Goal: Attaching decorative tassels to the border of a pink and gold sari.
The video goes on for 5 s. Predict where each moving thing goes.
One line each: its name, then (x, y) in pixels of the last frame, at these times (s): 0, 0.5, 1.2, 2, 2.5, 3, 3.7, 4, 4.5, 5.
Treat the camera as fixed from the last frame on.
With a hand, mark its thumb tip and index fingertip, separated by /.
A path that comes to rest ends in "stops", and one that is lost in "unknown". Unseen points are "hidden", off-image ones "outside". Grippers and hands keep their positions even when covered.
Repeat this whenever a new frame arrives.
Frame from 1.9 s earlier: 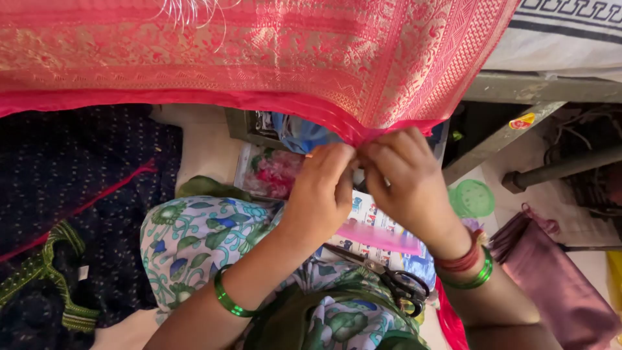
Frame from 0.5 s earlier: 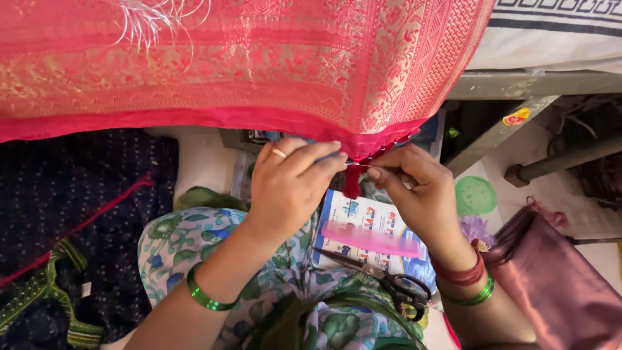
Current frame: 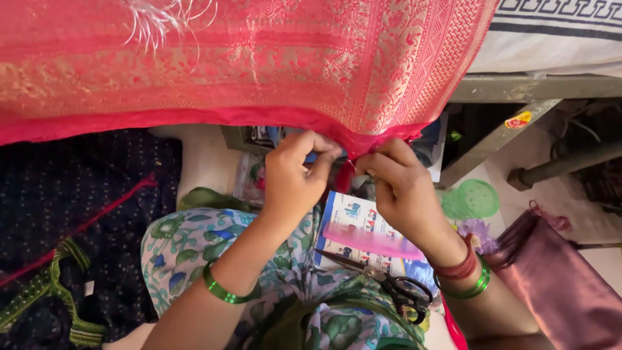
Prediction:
pink and gold sari: (262, 63) (257, 74) (255, 74) (245, 100) (240, 93) (239, 76) (246, 60) (240, 60) (235, 75) (242, 73)
black-handled scissors: (383, 278) (383, 278) (383, 278) (383, 278) (383, 278) (383, 278) (381, 279) (412, 291) (428, 223) (419, 200)
red tassel thread bundle with needle: (345, 176) hidden hidden (349, 173) (353, 158) (345, 161) (350, 144) (348, 138) (342, 143) (338, 140)
left hand: (334, 148)/(327, 151) (353, 174)/(353, 165) (339, 172)/(337, 169) (354, 161)/(350, 157) (341, 140)/(333, 140) (337, 145)/(329, 149) (347, 158)/(348, 158) (346, 152)/(340, 148) (335, 140)/(339, 135) (328, 140)/(326, 143)
right hand: (378, 173)/(362, 169) (370, 180)/(367, 175) (362, 169)/(352, 155) (387, 159)/(390, 150) (384, 142)/(390, 139) (375, 156)/(377, 156) (402, 304)/(397, 289) (443, 327)/(427, 314) (455, 266)/(449, 261) (431, 243)/(446, 237)

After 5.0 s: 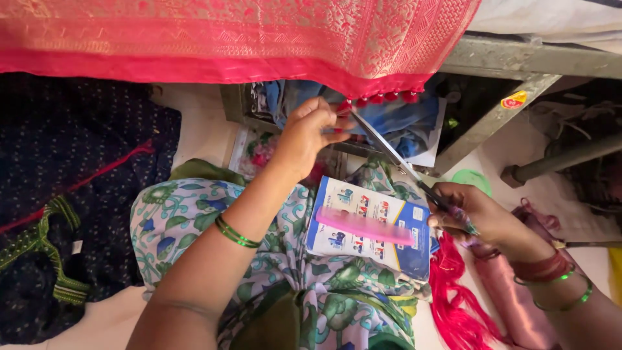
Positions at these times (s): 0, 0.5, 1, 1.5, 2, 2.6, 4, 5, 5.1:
pink and gold sari: (248, 41) (248, 39) (247, 41) (246, 42) (249, 11) stops
black-handled scissors: (418, 181) (450, 154) (410, 131) (397, 129) (398, 135) (370, 259) (363, 240) stops
red tassel thread bundle with needle: (341, 117) (341, 120) (335, 124) (334, 128) (335, 136) (295, 152) (346, 163) (318, 197) (339, 180)
left hand: (330, 116)/(329, 118) (352, 99)/(356, 101) (335, 115)/(345, 114) (334, 117)/(343, 117) (338, 119)/(344, 122) (292, 138)/(300, 141) (311, 185)/(306, 165) (336, 183)/(330, 175) (337, 189)/(335, 183)
right hand: (427, 224)/(442, 220) (455, 201)/(473, 174) (425, 177)/(445, 147) (414, 178)/(438, 147) (412, 177)/(436, 157) (402, 286)/(396, 274) (355, 147)/(360, 143) (337, 168)/(342, 166) (342, 168)/(344, 167)

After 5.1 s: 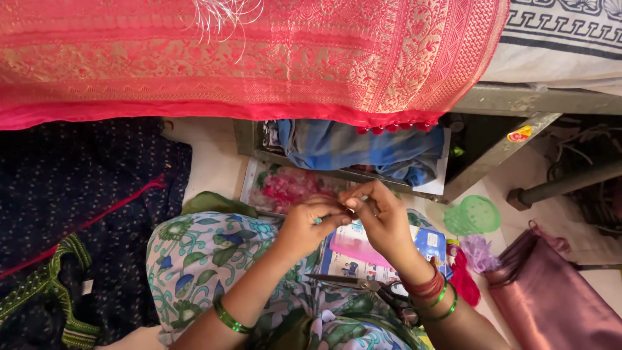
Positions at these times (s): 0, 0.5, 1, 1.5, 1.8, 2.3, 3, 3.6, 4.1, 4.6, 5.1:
pink plastic comb: (363, 252) (363, 252) (363, 252) (363, 252) (363, 252) (363, 252) (373, 256) (370, 260) (368, 263) (456, 223) (415, 259)
red tassel thread bundle with needle: (348, 212) (358, 215) (351, 225) (355, 223) (354, 227) (366, 228) (342, 214) (324, 204) (324, 206) (364, 227) (397, 244)
left hand: (346, 221)/(344, 215) (336, 227)/(335, 221) (351, 217)/(350, 210) (353, 231)/(353, 226) (349, 238)/(350, 231) (349, 231)/(347, 203) (336, 215)/(337, 209) (321, 200)/(322, 194) (325, 198)/(326, 194) (421, 238)/(415, 232) (396, 256)/(393, 254)
right hand: (351, 201)/(353, 200) (384, 183)/(386, 181) (351, 205)/(355, 202) (365, 206)/(369, 204) (381, 201)/(379, 201) (369, 209)/(366, 204) (363, 274)/(357, 253) (380, 278)/(375, 251) (388, 275)/(377, 256) (461, 249)/(465, 234) (440, 275)/(436, 266)

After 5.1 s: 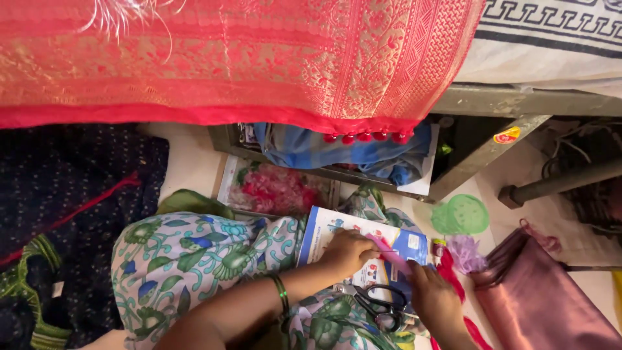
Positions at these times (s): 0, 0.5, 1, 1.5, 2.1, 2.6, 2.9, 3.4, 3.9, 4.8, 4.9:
pink and gold sari: (243, 62) (243, 62) (243, 62) (243, 62) (243, 62) (233, 70) (227, 73) (224, 73) (217, 77) (213, 68) (213, 76)
pink plastic comb: (397, 259) (425, 247) (365, 277) (314, 258) stops
red tassel thread bundle with needle: (379, 243) (374, 248) (354, 232) (325, 209) (350, 206) (330, 192) (318, 185) (322, 175) (323, 182) (306, 191) (332, 167)
left hand: (377, 256)/(374, 253) (368, 254)/(363, 251) (329, 202)/(326, 198) (327, 220)/(329, 207) (316, 215)/(313, 210) (302, 136)/(314, 145) (308, 162)/(313, 162) (311, 164)/(321, 167) (310, 171)/(317, 163) (318, 169)/(327, 169) (321, 167)/(333, 163)
right hand: (421, 275)/(418, 266) (430, 273)/(431, 263) (395, 277)/(393, 257) (330, 214)/(329, 204) (360, 189)/(360, 185) (337, 173)/(337, 170) (332, 166)/(326, 172) (333, 169)/(327, 167) (337, 172)/(328, 170) (349, 184)/(357, 178) (337, 156)/(343, 146)

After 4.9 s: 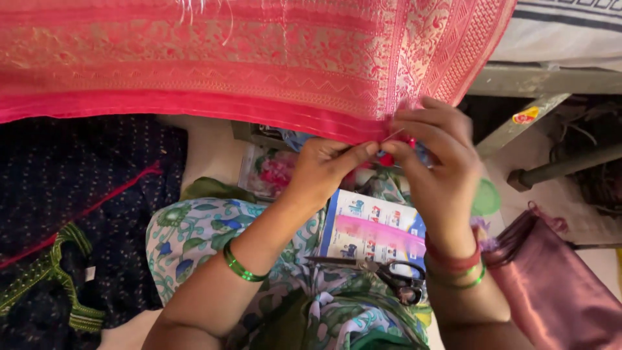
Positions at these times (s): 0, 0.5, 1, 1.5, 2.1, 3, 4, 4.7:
red tassel thread bundle with needle: (385, 146) (363, 157) (363, 160) (367, 150) (379, 149) (357, 156) (365, 150) (358, 155)
left hand: (371, 147)/(381, 143) (361, 131)/(372, 147) (363, 132)/(372, 147) (367, 129)/(378, 138) (356, 156)/(360, 144) (352, 156)/(362, 158) (363, 139)/(358, 123) (364, 137)/(368, 134)
right hand: (393, 134)/(402, 123) (389, 137)/(393, 138) (412, 122)/(419, 126) (422, 111)/(431, 111) (427, 140)/(441, 134) (367, 139)/(354, 145) (376, 143)/(366, 143) (368, 278)/(360, 262)

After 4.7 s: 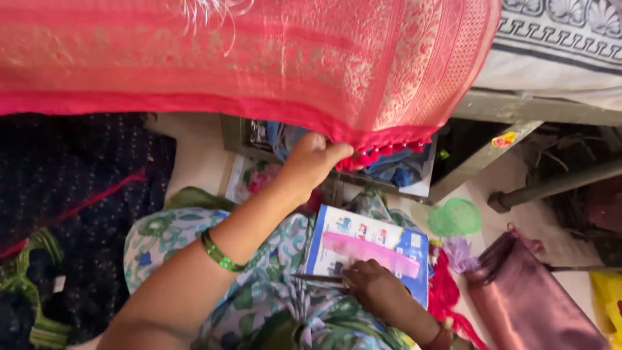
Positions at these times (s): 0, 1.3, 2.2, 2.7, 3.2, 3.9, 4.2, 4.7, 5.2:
pink plastic comb: (371, 254) (413, 194) (379, 220) (347, 264) stops
red tassel thread bundle with needle: (345, 162) (348, 160) (343, 156) (348, 152) (356, 149) (356, 156) (356, 160) hidden hidden
left hand: (351, 145)/(355, 142) (353, 143)/(354, 145) (351, 143)/(354, 148) (345, 158)/(353, 164) (349, 144)/(354, 146) (349, 156)/(347, 140) (354, 150)/(357, 157) (349, 158)/(350, 153) (352, 151)/(355, 153)
right hand: (353, 285)/(346, 270) (387, 194)/(364, 177) (367, 228)/(348, 216) (366, 171)/(355, 163) (354, 153)/(343, 151) (363, 145)/(355, 147) (362, 154)/(351, 148) (359, 137)/(351, 143) (362, 156)/(348, 160)

